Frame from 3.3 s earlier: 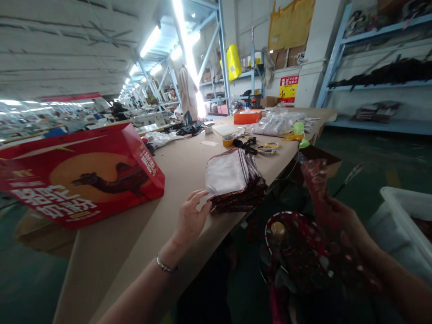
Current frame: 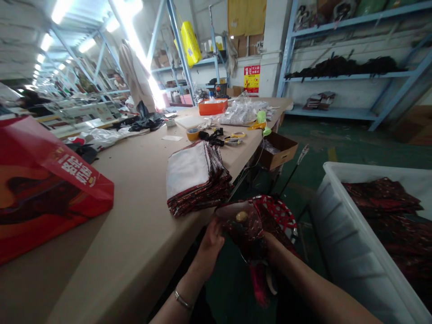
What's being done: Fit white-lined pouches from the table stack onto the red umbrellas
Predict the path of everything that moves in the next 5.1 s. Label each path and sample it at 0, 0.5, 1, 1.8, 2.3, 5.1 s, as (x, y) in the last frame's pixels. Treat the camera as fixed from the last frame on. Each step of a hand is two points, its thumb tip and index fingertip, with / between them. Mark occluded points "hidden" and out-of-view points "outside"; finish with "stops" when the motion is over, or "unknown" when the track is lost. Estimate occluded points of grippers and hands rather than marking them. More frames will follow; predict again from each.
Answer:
white-lined red patterned pouch: (244, 229) (230, 211) (286, 201) (255, 259) stops
white-lined red patterned pouch: (187, 169) (187, 169) (187, 169) (183, 167) (176, 170) (251, 239)
left hand: (228, 235)/(225, 218) (221, 227)/(221, 221) (164, 205)/(166, 198) (168, 194)/(171, 198) (152, 204)/(156, 204) (239, 240)/(236, 224)

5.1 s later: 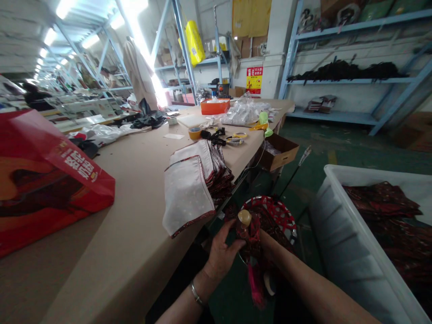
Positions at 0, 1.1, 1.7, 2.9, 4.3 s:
white-lined red patterned pouch: (251, 238) (255, 154) (266, 243) (279, 283) (279, 283)
white-lined red patterned pouch: (187, 195) (187, 195) (187, 195) (166, 210) (262, 247)
left hand: (240, 239)/(237, 223) (185, 222)/(184, 210) (172, 236)/(176, 234) (137, 270)/(147, 259) (239, 221)/(236, 221)
right hand: (244, 229)/(238, 231) (277, 149)/(270, 142) (274, 217)/(276, 209) (152, 256)/(157, 252) (268, 215)/(256, 226)

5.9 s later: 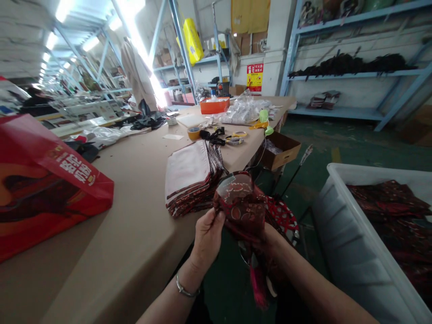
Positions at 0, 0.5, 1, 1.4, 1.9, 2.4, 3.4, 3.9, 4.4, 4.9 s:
white-lined red patterned pouch: (241, 207) (233, 214) (285, 213) (275, 233) stops
white-lined red patterned pouch: (187, 167) (187, 167) (187, 167) (187, 167) (177, 165) (186, 209) (242, 230) (249, 226) (239, 236) (285, 166)
left hand: (228, 216)/(232, 214) (220, 226)/(226, 224) (167, 196)/(171, 191) (174, 192)/(178, 195) (165, 189)/(169, 193) (165, 239)/(162, 237) unknown

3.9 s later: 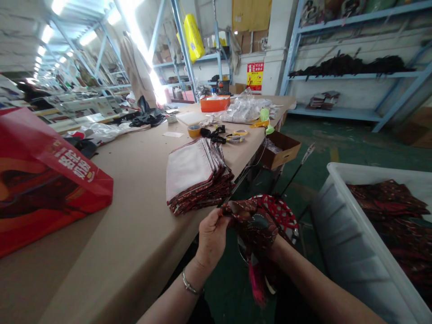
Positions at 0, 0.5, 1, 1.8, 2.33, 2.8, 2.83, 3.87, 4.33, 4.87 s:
white-lined red patterned pouch: (251, 223) (241, 233) (290, 162) (262, 271) stops
white-lined red patterned pouch: (188, 168) (188, 168) (188, 168) (185, 164) (179, 166) (175, 166) (175, 166) (253, 311) (249, 224) (255, 232)
left hand: (232, 216)/(234, 216) (214, 230)/(212, 230) (157, 189)/(159, 186) (170, 186)/(173, 190) (159, 189)/(163, 189) (156, 182)/(163, 179) (155, 183)/(162, 180) (244, 279)/(238, 287) (241, 218)/(239, 222) (240, 231)/(236, 213)
right hand: (252, 220)/(246, 222) (258, 226)/(256, 222) (291, 150)/(286, 151) (195, 186)/(190, 183) (200, 168)/(198, 169) (161, 192)/(158, 173) (164, 189)/(161, 175) unknown

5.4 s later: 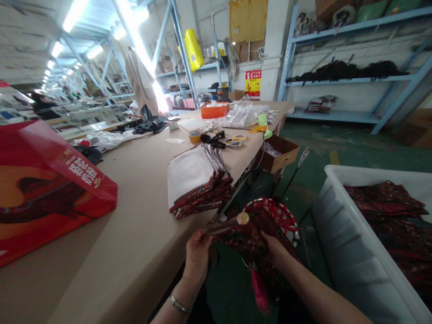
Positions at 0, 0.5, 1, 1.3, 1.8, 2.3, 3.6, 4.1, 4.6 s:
white-lined red patterned pouch: (243, 236) (255, 187) (269, 236) (260, 257) stops
white-lined red patterned pouch: (189, 174) (189, 174) (189, 174) (189, 174) (183, 165) (168, 165) (249, 233) (236, 225) (238, 228)
left hand: (214, 231)/(211, 232) (193, 203)/(190, 196) (185, 199)/(190, 195) (178, 189)/(181, 196) (171, 187)/(169, 191) (130, 171)/(124, 171) (235, 234)/(235, 223) unknown
right hand: (257, 229)/(254, 232) (264, 184)/(261, 179) (274, 225)/(276, 221) (253, 192)/(250, 185) (196, 170)/(194, 171) (195, 167)/(184, 148) (246, 233)/(244, 235) (251, 222)/(248, 226) (254, 233)/(253, 242)

